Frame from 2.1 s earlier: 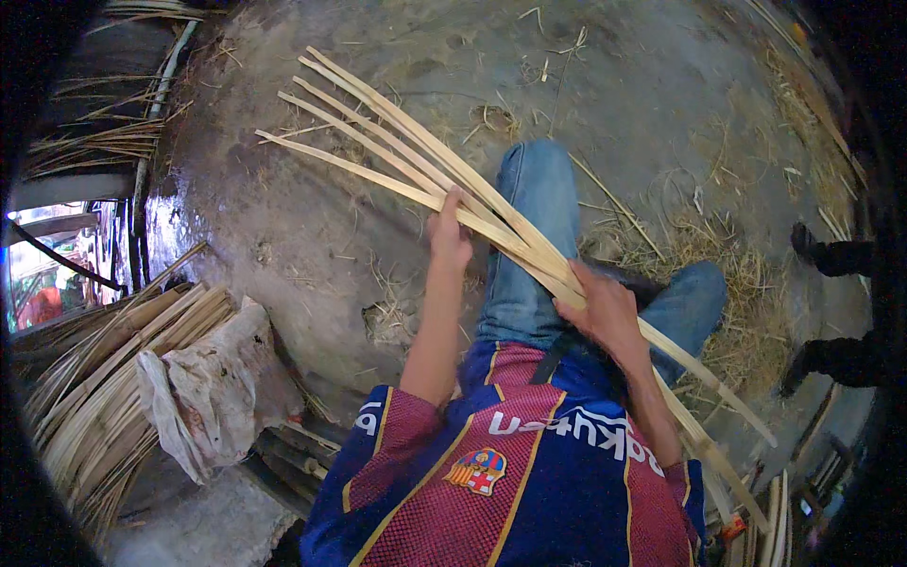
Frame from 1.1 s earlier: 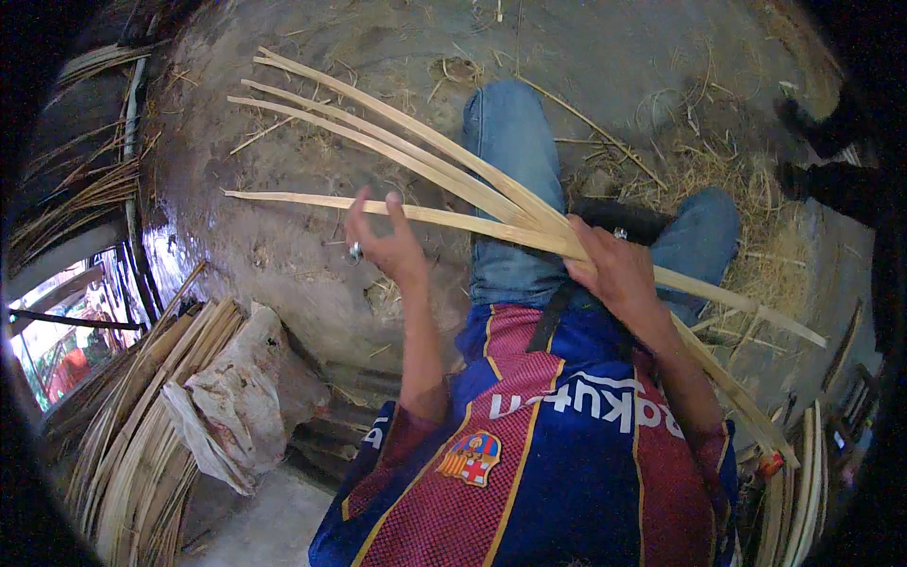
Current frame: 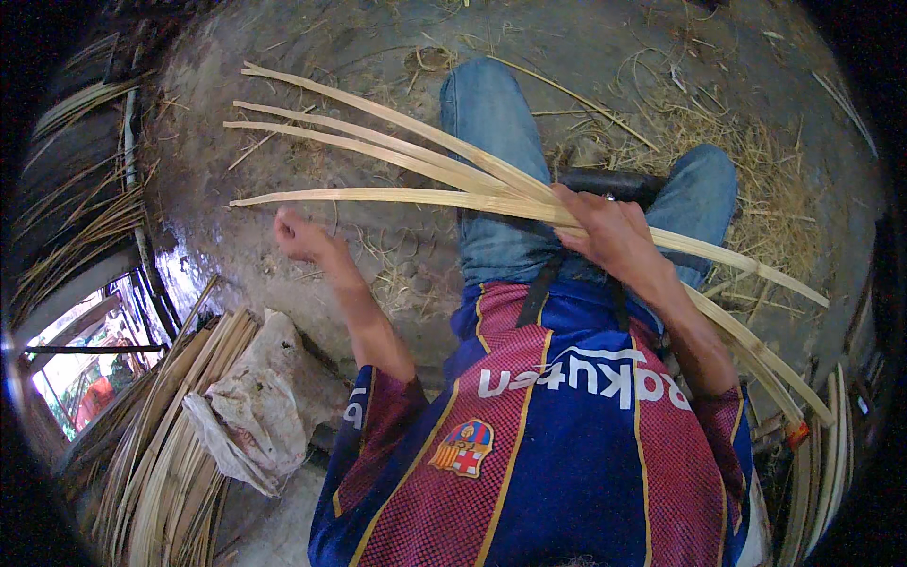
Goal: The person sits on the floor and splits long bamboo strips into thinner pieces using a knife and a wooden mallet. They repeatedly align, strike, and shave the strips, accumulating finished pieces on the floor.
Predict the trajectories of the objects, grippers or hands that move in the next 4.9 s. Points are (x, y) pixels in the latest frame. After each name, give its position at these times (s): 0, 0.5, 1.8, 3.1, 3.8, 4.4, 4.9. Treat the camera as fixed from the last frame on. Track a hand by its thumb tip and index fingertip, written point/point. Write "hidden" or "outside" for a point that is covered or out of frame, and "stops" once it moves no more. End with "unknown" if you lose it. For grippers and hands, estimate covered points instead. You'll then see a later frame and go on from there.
bundle of long bamboo strips: (531, 203) (534, 202) (547, 184) (538, 170) (543, 180) stops
left hand: (286, 209)/(286, 206) (364, 181)/(377, 172) (374, 119)/(393, 119) (315, 200)/(337, 173) (340, 204)/(350, 209) (343, 193)/(345, 194) (346, 195)/(352, 195)
right hand: (562, 236)/(560, 189) (570, 240)/(565, 191) (619, 235)/(611, 187) (683, 205)/(673, 171) (707, 223)/(695, 189) stops

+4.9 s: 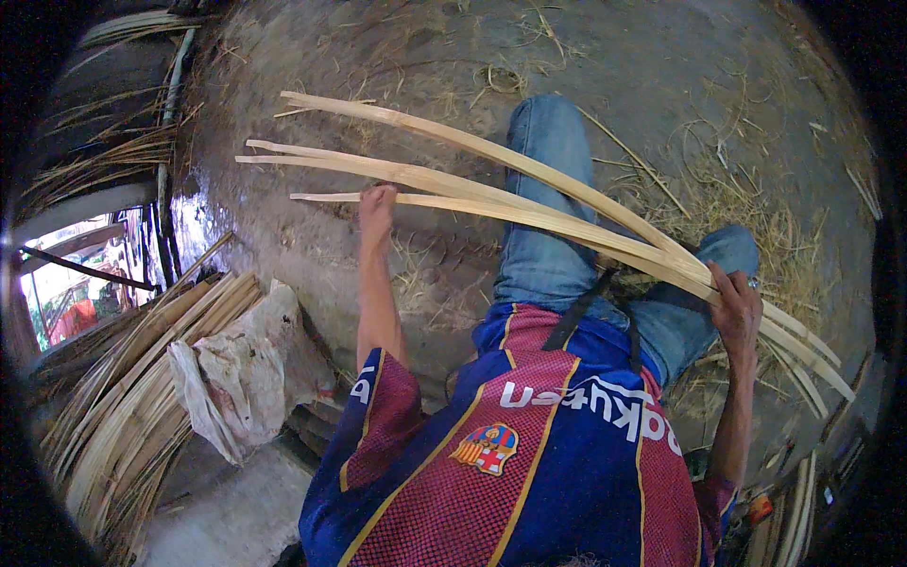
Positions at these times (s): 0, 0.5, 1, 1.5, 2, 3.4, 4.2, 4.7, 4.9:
bundle of long bamboo strips: (581, 224) (579, 224) (583, 227) (585, 228) (583, 229) (652, 260) (663, 248) stops
left hand: (391, 191)/(395, 192) (382, 189)/(389, 190) (337, 216)/(334, 210) (357, 204)/(356, 206) (362, 204)/(364, 207) (386, 159)/(389, 154) (356, 158)/(367, 152) (343, 173)/(351, 168) (337, 162)/(334, 159)
right hand: (716, 297)/(714, 264) (713, 298)/(716, 263) (765, 314)/(771, 286) (771, 321)/(779, 296) (769, 313)/(774, 293) (676, 291)/(692, 268) (781, 324)/(774, 298) (789, 295)/(783, 278) (771, 298)/(762, 279)

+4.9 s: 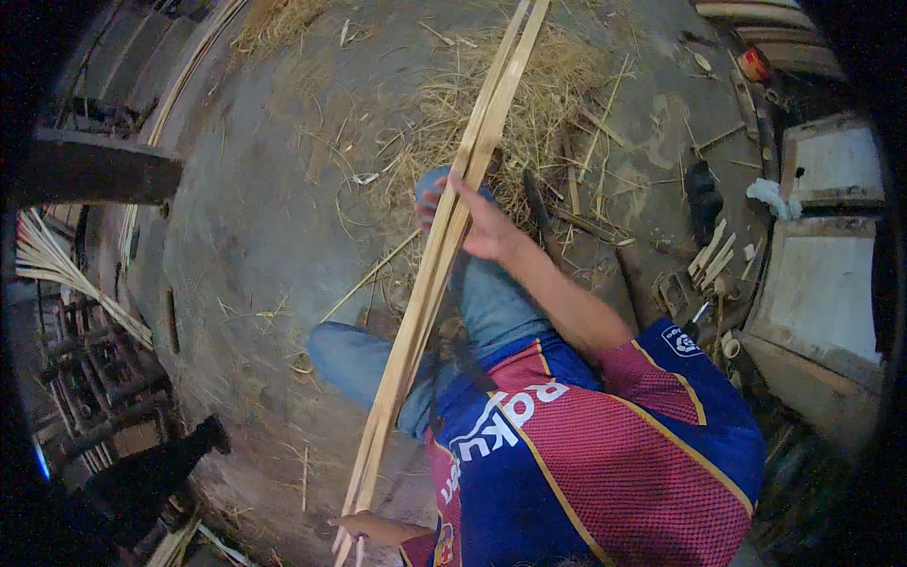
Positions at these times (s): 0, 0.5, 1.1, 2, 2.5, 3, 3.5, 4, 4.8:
bundle of long bamboo strips: (428, 281) (437, 263) (436, 295) (444, 288) (457, 282) (460, 292) (470, 300) (467, 302) (467, 306)
left hand: (336, 499)/(335, 499) (442, 300)/(439, 304) (429, 350)/(416, 368) (450, 306)/(445, 307) (455, 304)/(446, 299) (467, 323)/(443, 308) (458, 340)/(446, 324) stops
right hand: (459, 174)/(441, 188) (451, 186)/(436, 204) (489, 165)/(463, 176) (537, 158)/(523, 160) (599, 8)/(602, 3) (590, 4)/(596, 7) (660, 19)/(648, 36) (648, 22)/(622, 41) (639, 114)/(625, 126)

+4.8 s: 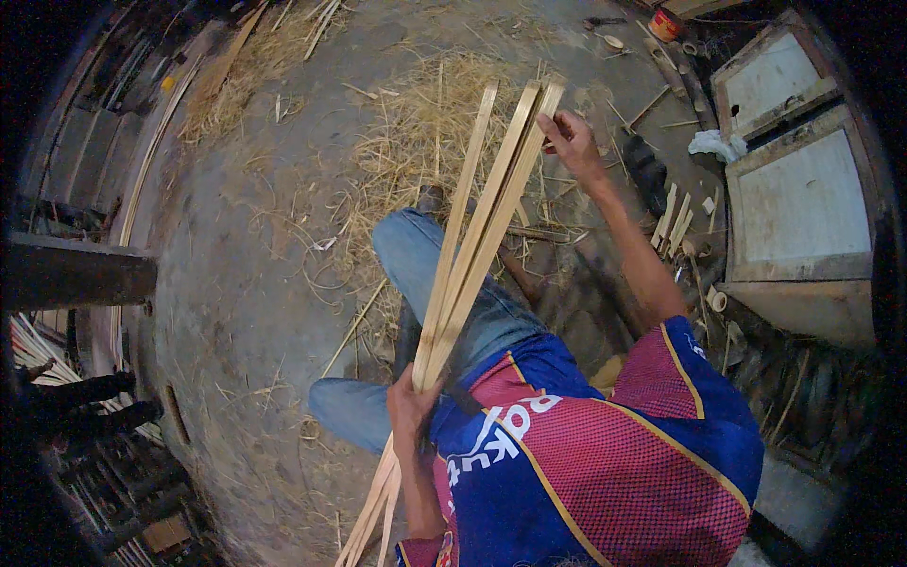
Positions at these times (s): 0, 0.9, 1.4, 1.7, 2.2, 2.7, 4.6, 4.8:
bundle of long bamboo strips: (438, 340) (440, 342) (437, 342) (438, 344) (435, 324) (431, 322) (387, 309) (410, 271)
left hand: (443, 376)/(426, 366) (443, 377)/(428, 367) (442, 380)/(426, 371) (445, 377)/(430, 367) (427, 386)/(430, 385) (404, 380)/(424, 391) (421, 307)/(411, 311) (458, 217)/(418, 201)
right hand: (548, 115)/(541, 130) (594, 96)/(601, 110) (554, 117)/(543, 134) (535, 157)/(540, 163) (558, 161)/(545, 163) (520, 129)/(515, 124) (424, 369)/(417, 355) (380, 333)/(367, 335)

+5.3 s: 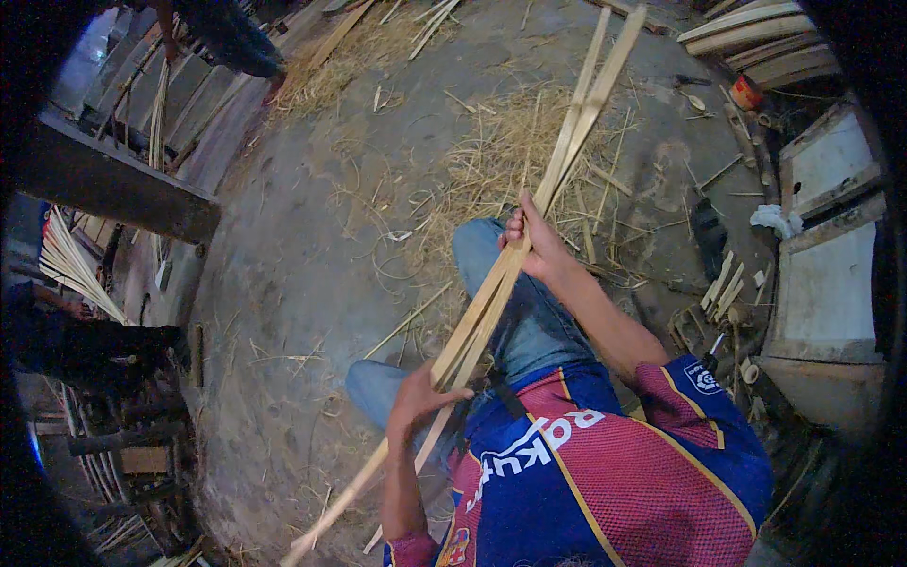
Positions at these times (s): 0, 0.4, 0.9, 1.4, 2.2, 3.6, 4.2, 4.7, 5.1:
bundle of long bamboo strips: (505, 269) (476, 277) (440, 254) (453, 290) (423, 278) (311, 286) (363, 248) (388, 244) (331, 246)
left hand: (467, 388)/(448, 365) (473, 350)/(472, 358) (456, 201)/(448, 205) (437, 425)/(442, 416) (438, 505)/(413, 479) (460, 477)/(384, 478) (377, 298)/(361, 293) (405, 301)/(416, 311) (359, 277)/(361, 289)
right hand: (528, 191)/(522, 217) (513, 160)/(495, 181) (430, 290)/(429, 288) (440, 252)/(439, 263) (416, 217)/(418, 229) (283, 213)/(286, 220) (414, 291)/(414, 296) (428, 309)/(436, 308) (371, 313)/(367, 295)

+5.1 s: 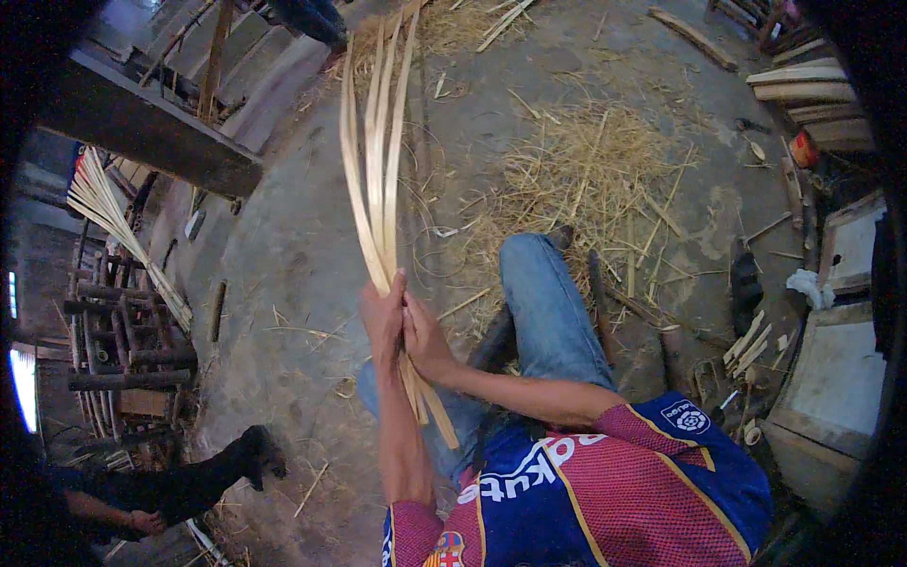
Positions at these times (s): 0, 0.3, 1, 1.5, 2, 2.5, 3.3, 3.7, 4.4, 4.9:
bundle of long bamboo strips: (380, 241) (370, 243) (323, 225) (343, 230) (314, 207) (354, 232) (354, 232) (354, 232) (354, 232) hidden
knife with wooden handle: (599, 305) (599, 305) (599, 305) (599, 305) (599, 305) (599, 305) (604, 307) (614, 360) (633, 302) hidden
dark wooden log: (496, 340) (496, 340) (496, 340) (496, 340) (496, 340) (496, 340) (496, 340) (514, 321) (509, 340) (508, 356)
left hand: (401, 272)/(399, 284) (389, 279)/(386, 290) (346, 239)/(346, 253) (360, 266)/(355, 276) (306, 323)/(290, 321) (375, 364)/(357, 358) (409, 352)/(397, 343) (487, 362)/(472, 340) (482, 383)/(471, 353) (482, 387)/(475, 354)
right hand: (407, 311)/(405, 292) (403, 326)/(400, 304) (488, 318)/(486, 324) (485, 317)/(485, 322) (474, 326)/(477, 329) (505, 311)/(503, 306) (603, 327)/(615, 316) (613, 360)/(617, 355) (635, 323)/(642, 316) (566, 259)/(555, 251)

